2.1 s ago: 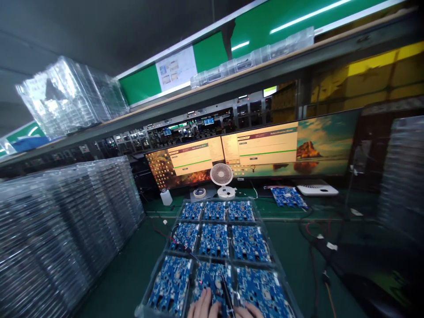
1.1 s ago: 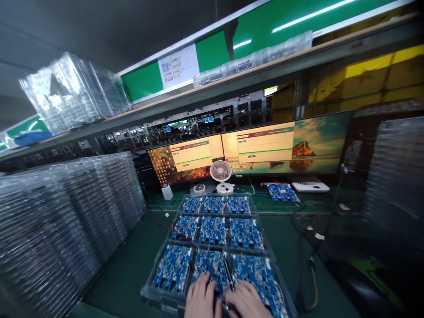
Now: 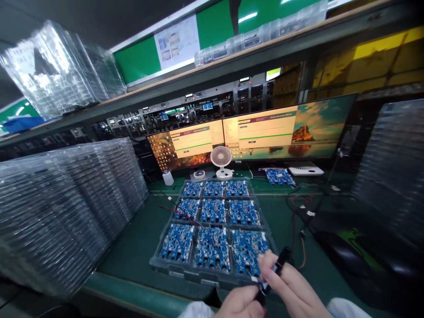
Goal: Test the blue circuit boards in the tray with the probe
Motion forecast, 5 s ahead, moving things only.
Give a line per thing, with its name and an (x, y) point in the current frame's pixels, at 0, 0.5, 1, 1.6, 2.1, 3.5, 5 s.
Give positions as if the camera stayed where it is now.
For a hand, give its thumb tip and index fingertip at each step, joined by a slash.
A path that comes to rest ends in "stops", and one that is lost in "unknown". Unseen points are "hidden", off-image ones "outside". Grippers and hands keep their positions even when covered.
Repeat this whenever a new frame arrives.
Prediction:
black marker pen: (274, 273) (258, 231) (229, 231) (229, 235) (235, 229) (312, 232) (287, 236)
red-black probe cable with yellow lead: (303, 237) (303, 237) (303, 237) (303, 237) (303, 237) (279, 283) (309, 236)
red-black probe cable: (178, 212) (178, 212) (178, 212) (178, 212) (178, 212) (178, 212) (140, 238)
left hand: (259, 305)/(267, 303) (221, 271)/(225, 257) (220, 275)/(225, 262) (220, 274)/(225, 262) (218, 260)/(222, 257) (212, 233)/(209, 234) (139, 258)/(138, 253)
right hand: (267, 263)/(269, 269) (242, 227)/(244, 230) (221, 227)/(224, 233) (220, 231)/(223, 237) (224, 225)/(228, 232) (315, 224)/(312, 228) (273, 260)/(260, 248)

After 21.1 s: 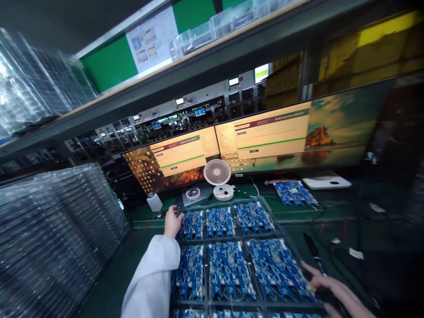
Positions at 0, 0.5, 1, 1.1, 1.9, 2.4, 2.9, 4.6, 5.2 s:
black marker pen: hidden hidden hidden hidden outside outside (330, 306) (331, 250) hidden
red-black probe cable with yellow lead: (341, 269) (341, 269) outside outside outside outside (271, 313) (249, 246) (236, 239)

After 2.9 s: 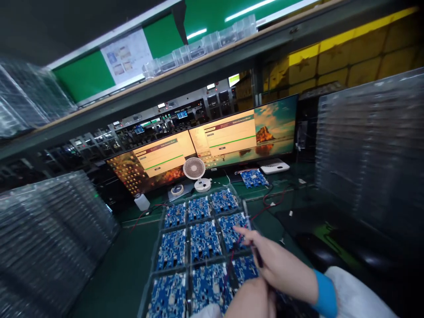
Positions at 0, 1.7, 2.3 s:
black marker pen: (252, 235) (266, 210) hidden
red-black probe cable with yellow lead: (233, 261) (222, 223) (213, 220)
right hand: (257, 255)/(243, 243) (262, 229)/(265, 232) unknown

